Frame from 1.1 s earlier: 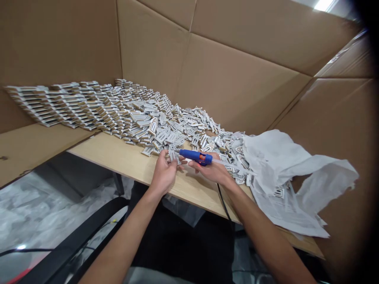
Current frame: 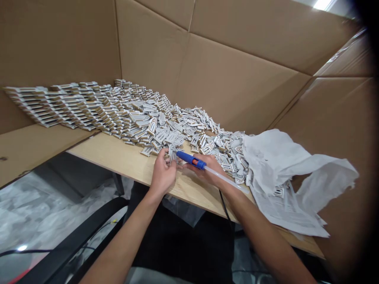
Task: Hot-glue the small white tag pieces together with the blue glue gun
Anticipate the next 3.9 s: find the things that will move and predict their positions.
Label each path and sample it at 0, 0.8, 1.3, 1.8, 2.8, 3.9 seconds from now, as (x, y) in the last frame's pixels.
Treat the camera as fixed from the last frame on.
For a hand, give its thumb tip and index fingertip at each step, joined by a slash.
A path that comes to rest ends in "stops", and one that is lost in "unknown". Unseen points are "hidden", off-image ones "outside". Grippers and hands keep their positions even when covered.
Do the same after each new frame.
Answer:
blue hot glue gun: (191, 160) (209, 145) (197, 155) (196, 156) (191, 161) (203, 145)
left hand: (179, 159)/(174, 151) (182, 155)/(175, 155) (177, 152)/(175, 154) (178, 154)/(175, 157) (175, 154)/(171, 161) (167, 128)/(162, 128)
right hand: (185, 166)/(193, 169) (200, 148)/(203, 155) (188, 160)/(198, 174) (187, 161)/(198, 172) (184, 168)/(196, 170) (197, 149)/(202, 154)

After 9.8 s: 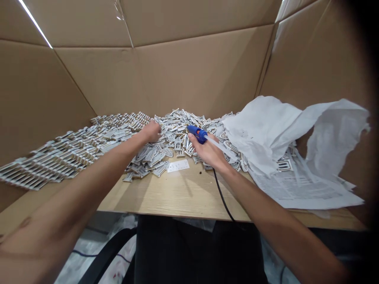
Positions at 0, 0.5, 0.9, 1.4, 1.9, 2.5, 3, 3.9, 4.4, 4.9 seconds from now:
blue hot glue gun: (197, 133) (198, 134) (198, 132) (200, 131) (187, 143) (176, 160) (179, 156) (173, 160) (169, 162) (174, 158)
small white arched tag piece: hidden hidden hidden hidden (173, 167) (155, 170) (155, 171) (165, 173) (162, 175) (162, 177)
left hand: (161, 137)/(160, 135) (166, 144)/(163, 138) (165, 132)/(165, 129) (179, 131)/(175, 131) (171, 177)/(167, 169) (157, 172)/(158, 174) (159, 174)/(158, 172) (171, 177)/(169, 169) (169, 174)/(167, 173) (163, 169)/(164, 172)
right hand: (190, 134)/(195, 145) (190, 135)/(194, 145) (190, 134)/(195, 145) (185, 140)/(192, 138) (173, 155)/(184, 158) (180, 173)/(177, 168) (179, 166)/(178, 166) (166, 168)/(176, 172) (165, 170)/(172, 170) (164, 165)/(171, 162)

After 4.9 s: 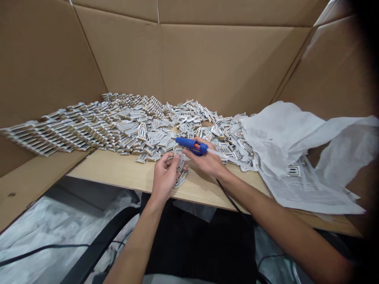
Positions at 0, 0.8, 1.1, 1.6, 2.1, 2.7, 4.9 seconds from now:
blue hot glue gun: (192, 145) (197, 142) (197, 146) (194, 150) (193, 151) stops
small white arched tag piece: (179, 162) (169, 155) (168, 156) (172, 155) (171, 156) (170, 156) hidden
left hand: (183, 154)/(180, 158) (176, 152)/(171, 153) (176, 155)/(169, 155) (178, 158)/(176, 162) (177, 158)/(175, 158) (177, 159)/(174, 158) unknown
right hand: (183, 150)/(188, 149) (187, 147)/(192, 156) (188, 152)/(193, 156) (186, 156)/(197, 164) (185, 158)/(196, 165) (184, 159)/(198, 166) (184, 162)/(190, 167)

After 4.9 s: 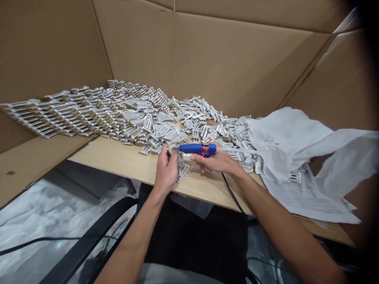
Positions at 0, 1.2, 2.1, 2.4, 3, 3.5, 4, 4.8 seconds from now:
blue hot glue gun: (198, 149) (198, 150) (199, 148) (213, 133) (215, 130) (188, 149) (208, 133) (201, 139)
small white arched tag piece: hidden (176, 157) (176, 154) (175, 150) hidden hidden hidden hidden
small white arched tag piece: (184, 173) (184, 173) (184, 173) (184, 173) (184, 173) (178, 171) (180, 153) (182, 152)
right hand: (189, 157)/(194, 163) (188, 158)/(190, 159) (189, 154)/(198, 155) (204, 134)/(208, 145) (205, 135)/(210, 142) (189, 160)/(188, 155) (197, 144)/(198, 142) (188, 146)/(192, 148)

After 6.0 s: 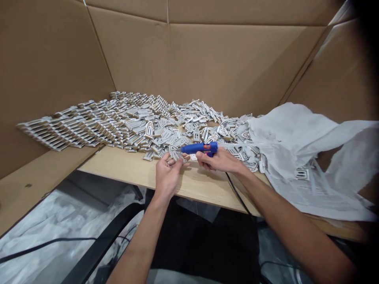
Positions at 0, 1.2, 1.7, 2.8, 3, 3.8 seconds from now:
blue hot glue gun: (200, 148) (195, 154) (206, 142) (200, 149) stops
small white arched tag piece: (176, 155) (174, 153) (176, 151) (181, 161) stops
left hand: (188, 156)/(182, 153) (186, 156)/(180, 152) (185, 154)/(174, 155) (181, 153)/(180, 155) (180, 153)/(179, 156) (179, 154)/(174, 161)
right hand: (194, 153)/(202, 165) (187, 162)/(186, 161) (196, 148)/(202, 150) (194, 156)/(195, 162) (193, 156)/(193, 160) (191, 157)/(198, 157)

